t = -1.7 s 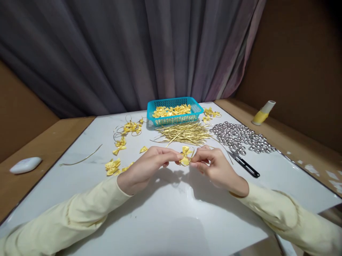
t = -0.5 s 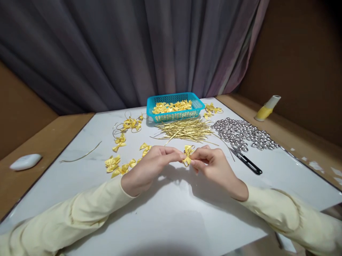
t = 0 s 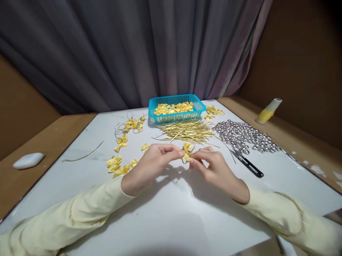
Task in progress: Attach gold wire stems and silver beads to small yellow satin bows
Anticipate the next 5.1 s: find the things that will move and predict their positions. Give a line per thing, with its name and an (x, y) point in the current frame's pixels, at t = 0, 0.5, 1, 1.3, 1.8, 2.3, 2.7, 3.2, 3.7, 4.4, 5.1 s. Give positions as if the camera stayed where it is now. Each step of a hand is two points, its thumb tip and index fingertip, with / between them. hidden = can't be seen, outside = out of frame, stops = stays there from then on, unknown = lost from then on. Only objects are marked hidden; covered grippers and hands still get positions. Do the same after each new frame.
yellow satin bow with gold wire and bead: (187, 152) (188, 152) (184, 152) (183, 156) (183, 157) (184, 158) (183, 156) (182, 158) (184, 165) (188, 168) (186, 168)
left hand: (185, 152)/(188, 161) (186, 156)/(186, 162) (182, 153)/(185, 160) (184, 156)/(185, 162) (183, 158)/(185, 164) (183, 160)/(185, 166) (182, 159)/(183, 164) (182, 160)/(184, 165) (182, 169)/(185, 171) (184, 170)/(189, 173) (186, 164)/(185, 181)
right hand: (190, 160)/(190, 171) (189, 163)/(195, 182) (185, 165)/(190, 178) (185, 167)/(193, 181) (184, 168)/(191, 183) (184, 166)/(189, 180) (183, 166)/(187, 173) (192, 163)/(186, 160) (186, 162)/(192, 170) (188, 156)/(196, 168) (188, 157)/(195, 170)

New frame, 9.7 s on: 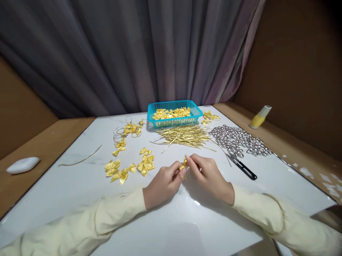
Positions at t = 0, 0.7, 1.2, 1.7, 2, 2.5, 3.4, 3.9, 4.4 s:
yellow satin bow with gold wire and bead: (184, 166) (183, 165) (184, 165) (186, 166) (186, 167) (185, 171) (186, 171) (186, 172) (189, 179)
left hand: (186, 171)/(179, 180) (184, 170)/(182, 178) (184, 171)/(180, 177) (185, 172)/(181, 180) (183, 173)/(186, 180) (187, 167)/(187, 184) (187, 170)/(183, 182) (183, 178)/(184, 182) (185, 187)/(185, 192)
right hand: (188, 160)/(193, 173) (189, 161)/(194, 172) (188, 160)/(194, 172) (190, 160)/(195, 171) (191, 159)/(194, 170) (189, 164)/(194, 175) (189, 164)/(192, 175) (188, 165)/(193, 176) (200, 147)/(202, 159)

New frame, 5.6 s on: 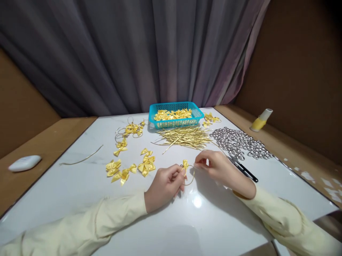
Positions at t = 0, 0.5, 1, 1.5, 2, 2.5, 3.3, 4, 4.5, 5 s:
yellow satin bow with gold wire and bead: (185, 168) (185, 168) (184, 164) (183, 163) (183, 162) (183, 160) (186, 165) stops
left hand: (185, 172)/(184, 182) (186, 173)/(184, 182) (183, 172)/(183, 178) (184, 170)/(182, 178) (183, 166)/(183, 175) (183, 160)/(182, 172) (187, 164)/(185, 176) (186, 169)/(185, 177) (185, 171)/(184, 178) (184, 171)/(182, 178)
right hand: (198, 164)/(196, 167) (189, 173)/(189, 174) (187, 168)/(186, 176) (187, 169)/(185, 175) (188, 169)/(185, 166) (190, 167)/(190, 161) (192, 168)/(188, 174) (189, 167)/(186, 175) (189, 169)/(188, 177) (189, 171)/(189, 180)

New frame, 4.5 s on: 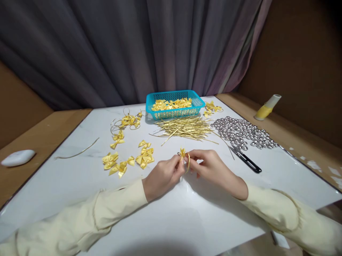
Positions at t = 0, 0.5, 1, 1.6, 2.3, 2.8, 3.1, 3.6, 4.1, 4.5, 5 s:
yellow satin bow with gold wire and bead: (183, 156) (183, 155) (183, 155) (182, 154) (188, 167) (191, 185) (189, 191) (186, 195) (189, 186) (189, 182) (189, 181)
left hand: (184, 163)/(183, 170) (183, 163)/(180, 170) (182, 162)/(181, 169) (181, 161)/(180, 168) (187, 171)/(183, 179) (185, 192)/(182, 194) (183, 197)/(179, 199) (189, 194)/(179, 198) (189, 170)/(181, 188) (187, 183)/(182, 189) (189, 179)/(183, 188)
right hand: (188, 161)/(186, 169) (187, 163)/(188, 172) (187, 162)/(189, 173) (187, 161)/(187, 171) (196, 166)/(196, 167) (193, 175)/(202, 180) (192, 176)/(202, 180) (195, 197)/(198, 199) (200, 191)/(208, 200) (197, 188)/(196, 193) (194, 187)/(192, 188)

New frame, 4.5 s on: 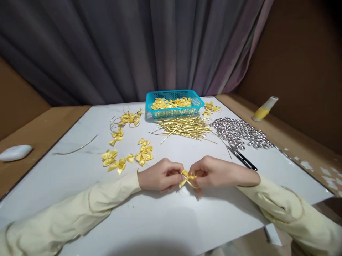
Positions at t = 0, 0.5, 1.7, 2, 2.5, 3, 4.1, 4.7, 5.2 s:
left hand: (185, 180)/(179, 185) (187, 176)/(181, 184) (185, 171)/(176, 180) (186, 173)/(178, 182) (186, 175)/(184, 184) (191, 173)/(179, 187) (191, 180)/(182, 191) (189, 178)/(179, 187) (190, 176)/(180, 187)
right hand: (194, 185)/(194, 190) (192, 184)/(190, 185) (192, 179)/(188, 176) (195, 179)/(189, 181) (193, 179)/(192, 184) (197, 179)/(195, 186) (196, 183)/(194, 187) (197, 165)/(194, 170) (214, 155)/(205, 159)

